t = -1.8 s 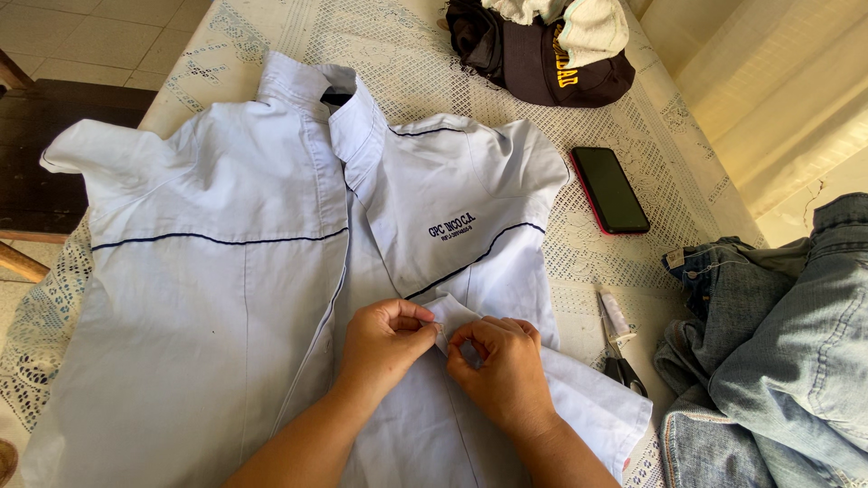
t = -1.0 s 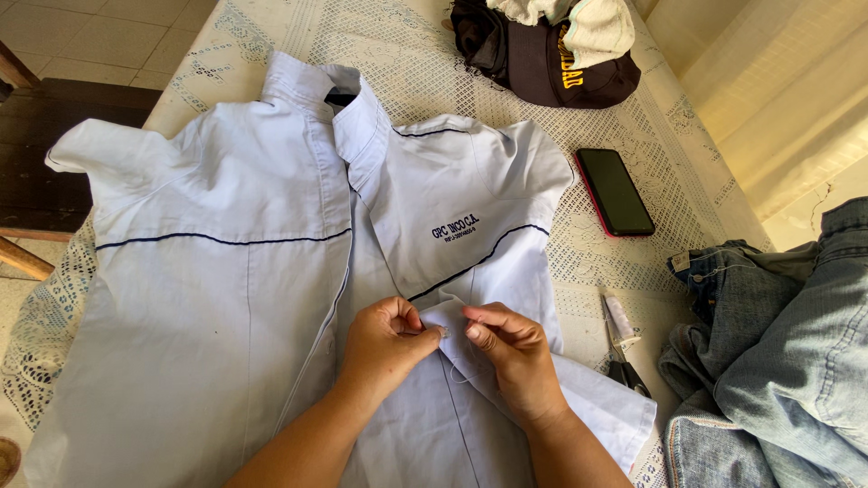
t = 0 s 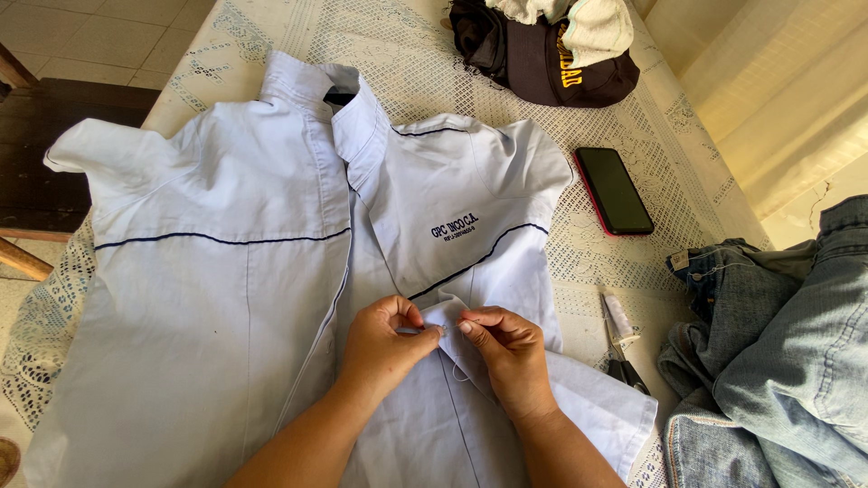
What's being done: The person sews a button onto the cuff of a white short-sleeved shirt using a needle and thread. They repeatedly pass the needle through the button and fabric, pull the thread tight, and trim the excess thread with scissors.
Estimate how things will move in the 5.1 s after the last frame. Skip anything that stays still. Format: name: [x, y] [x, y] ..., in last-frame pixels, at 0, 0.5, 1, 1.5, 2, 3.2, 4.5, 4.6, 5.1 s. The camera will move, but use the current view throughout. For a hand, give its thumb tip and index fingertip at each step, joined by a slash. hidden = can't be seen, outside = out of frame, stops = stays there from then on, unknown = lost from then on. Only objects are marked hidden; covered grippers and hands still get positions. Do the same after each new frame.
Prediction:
pale blue-white short-sleeved shirt: [334, 285] [333, 283] [332, 283] [326, 286] [325, 292] [328, 299] [324, 308] stops
sewing needle with white thread: [454, 327] [454, 325] [450, 330] [456, 332] [453, 337] [469, 369] [485, 400] hidden hidden
left hand: [438, 332]/[419, 327] [437, 331]/[437, 304] [441, 340]/[443, 301] [441, 341]/[440, 298] [445, 348]/[445, 304] [466, 367]/[459, 320] [466, 368]/[477, 351] [465, 368]/[474, 351] [463, 360]/[469, 342]
right hand: [464, 327]/[461, 319] [466, 324]/[460, 318] [461, 330]/[458, 322] [467, 338]/[470, 327] [468, 338]/[466, 327] [466, 377]/[455, 371] [507, 435]/[500, 426] [484, 435]/[487, 415] [556, 477]/[555, 473]

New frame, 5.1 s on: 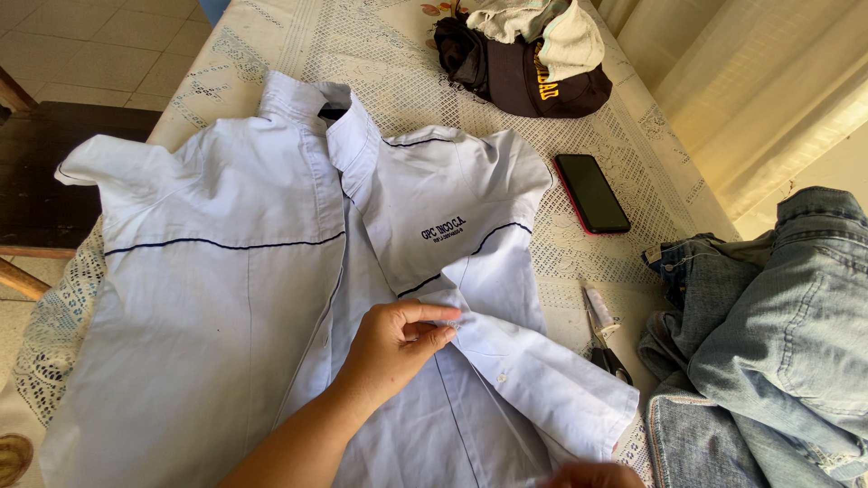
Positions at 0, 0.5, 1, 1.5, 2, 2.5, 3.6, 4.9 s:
sewing needle with white thread: hidden hidden [459, 397] [457, 376] [455, 353] [453, 329] [456, 360] [453, 324]
right hand: [544, 446]/[544, 444] [472, 395]/[487, 376] [466, 411]/[472, 408] [481, 459]/[485, 427] [462, 364]/[472, 348] [465, 341]/[468, 319] [464, 362]/[510, 275] [470, 334]/[464, 325]

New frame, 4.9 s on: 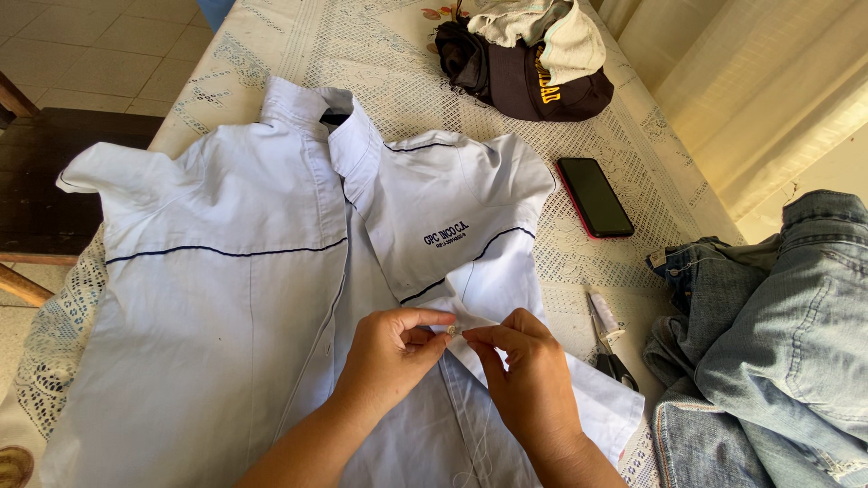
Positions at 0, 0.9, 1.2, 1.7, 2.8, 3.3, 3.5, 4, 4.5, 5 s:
sewing needle with white thread: [458, 333] [464, 336] [464, 333] [461, 325] [444, 372] [478, 378] [473, 378] [473, 374] [467, 376] [472, 383]
right hand: [475, 344]/[470, 334] [466, 346]/[474, 320] [474, 342]/[478, 322] [469, 339]/[476, 306] [448, 395]/[436, 380] [492, 419]/[484, 386] [481, 391]/[478, 366] [469, 357]/[456, 354] [460, 351]/[451, 362] [461, 363]/[452, 367]

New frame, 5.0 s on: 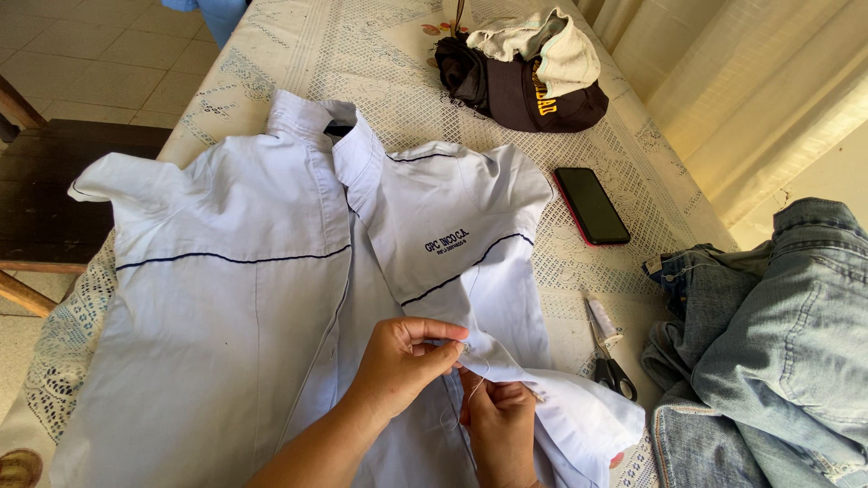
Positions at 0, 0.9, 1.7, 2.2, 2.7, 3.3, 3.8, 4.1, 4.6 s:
sewing needle with white thread: [475, 388] [471, 388] [459, 392] [456, 396] [462, 393] [511, 431] [490, 404] [478, 387] [459, 361]
right hand: [464, 367]/[455, 371] [464, 376]/[454, 379] [467, 392]/[445, 393] [453, 368]/[441, 377] [462, 404]/[457, 404] outside/[566, 487] outside/[573, 479] outside [505, 428]/[492, 413]

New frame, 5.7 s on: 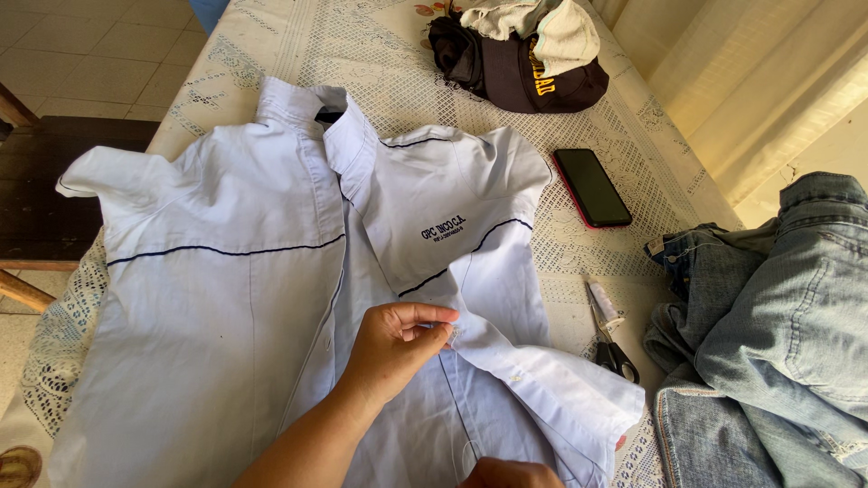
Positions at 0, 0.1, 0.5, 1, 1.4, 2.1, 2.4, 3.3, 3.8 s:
left hand: [448, 327]/[454, 317] [447, 324]/[455, 316] [448, 326]/[458, 317] [461, 359]/[467, 322] [459, 368]/[470, 325] [457, 381]/[471, 315] [458, 347]/[472, 311] stops

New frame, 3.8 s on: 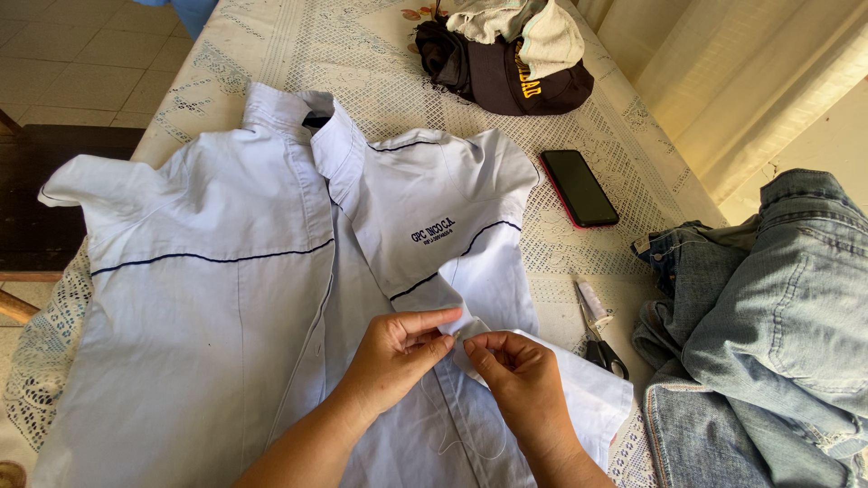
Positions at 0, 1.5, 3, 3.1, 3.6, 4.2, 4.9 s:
sewing needle with white thread: [462, 342] [468, 346] [476, 373] [482, 354] [477, 337] [491, 314] [486, 367]
right hand: [473, 348]/[467, 346] [473, 348]/[467, 353] [492, 396]/[477, 388] [496, 375]/[486, 372] [493, 327]/[483, 337] [528, 324]/[507, 308] [498, 377]/[474, 375]

